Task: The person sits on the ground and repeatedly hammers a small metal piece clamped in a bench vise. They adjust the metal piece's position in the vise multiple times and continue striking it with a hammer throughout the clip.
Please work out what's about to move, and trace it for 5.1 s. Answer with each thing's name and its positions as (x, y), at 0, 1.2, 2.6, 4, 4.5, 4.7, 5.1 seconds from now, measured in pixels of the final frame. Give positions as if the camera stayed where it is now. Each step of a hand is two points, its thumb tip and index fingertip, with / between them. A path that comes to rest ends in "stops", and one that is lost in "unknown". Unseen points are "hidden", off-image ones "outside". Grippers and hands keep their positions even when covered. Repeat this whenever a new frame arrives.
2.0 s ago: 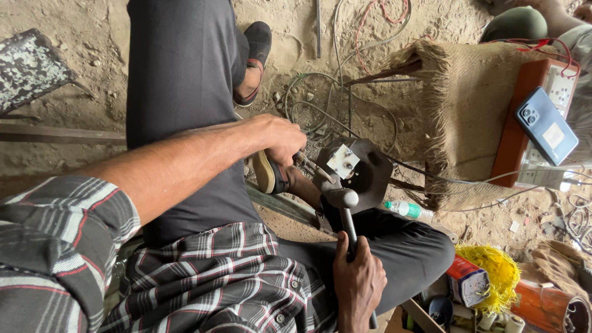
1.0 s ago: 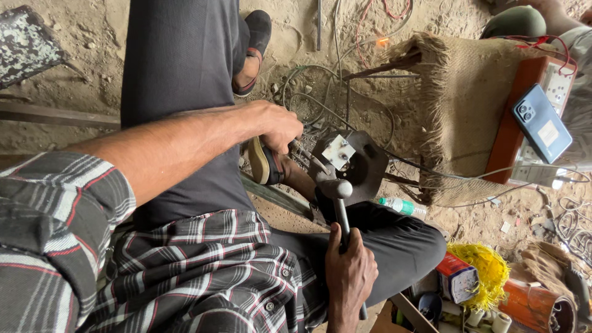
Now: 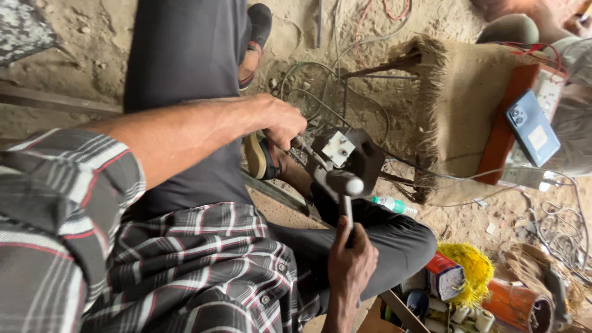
ball-peen hammer: (347, 209) (350, 191) (372, 185) (366, 192) (367, 176) (369, 170) (357, 183)
right hand: (346, 218)/(342, 242) (348, 201)/(351, 222) (368, 197)/(370, 217) (361, 202)/(363, 220) (362, 186)/(357, 196) (361, 183)/(369, 197) (350, 194)/(352, 206)

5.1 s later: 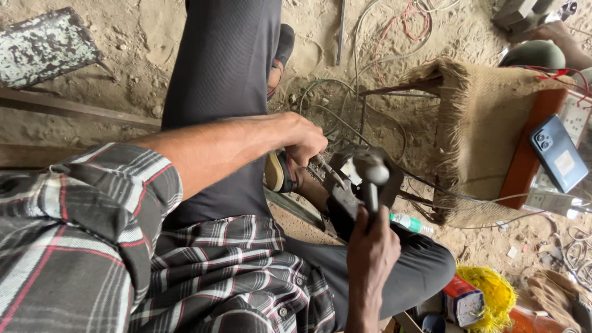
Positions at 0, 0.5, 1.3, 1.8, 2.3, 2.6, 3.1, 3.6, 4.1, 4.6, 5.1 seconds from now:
ball-peen hammer: (372, 198) (386, 214) (372, 200) (362, 205) (366, 211) (361, 209) (380, 206) (376, 205) (372, 203) (387, 202) (365, 182)
right hand: (365, 208)/(366, 221) (378, 219)/(377, 236) (365, 209)/(366, 226) (357, 216)/(361, 231) (358, 225)/(362, 243) (358, 223)/(362, 237) (377, 220)/(369, 237) (368, 218)/(371, 226) (366, 217)/(364, 235) (381, 213)/(370, 232) (359, 195)/(361, 208)

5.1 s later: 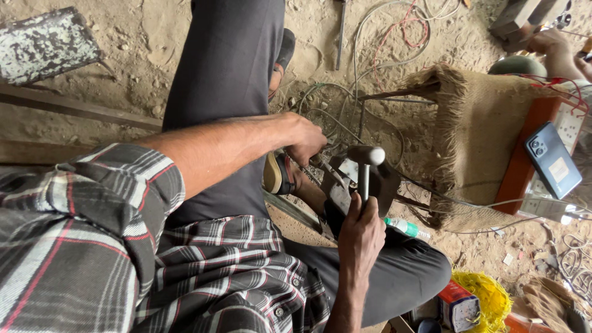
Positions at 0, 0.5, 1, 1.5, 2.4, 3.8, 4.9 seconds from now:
ball-peen hammer: (364, 183) (380, 198) (374, 200) (371, 201) (368, 203) (378, 205) (380, 204)
right hand: (357, 196)/(360, 209) (374, 209)/(377, 218) (368, 211)/(376, 219) (365, 212)/(371, 220) (361, 211)/(363, 226) (373, 222)/(366, 235) (371, 215)/(368, 233)

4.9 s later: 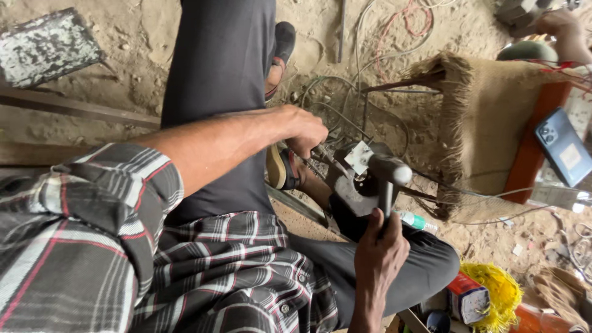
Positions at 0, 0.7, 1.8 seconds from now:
ball-peen hammer: (386, 199) (393, 201) (377, 208)
right hand: (377, 210)/(375, 228) (384, 210)/(380, 226) (375, 221)/(395, 214)

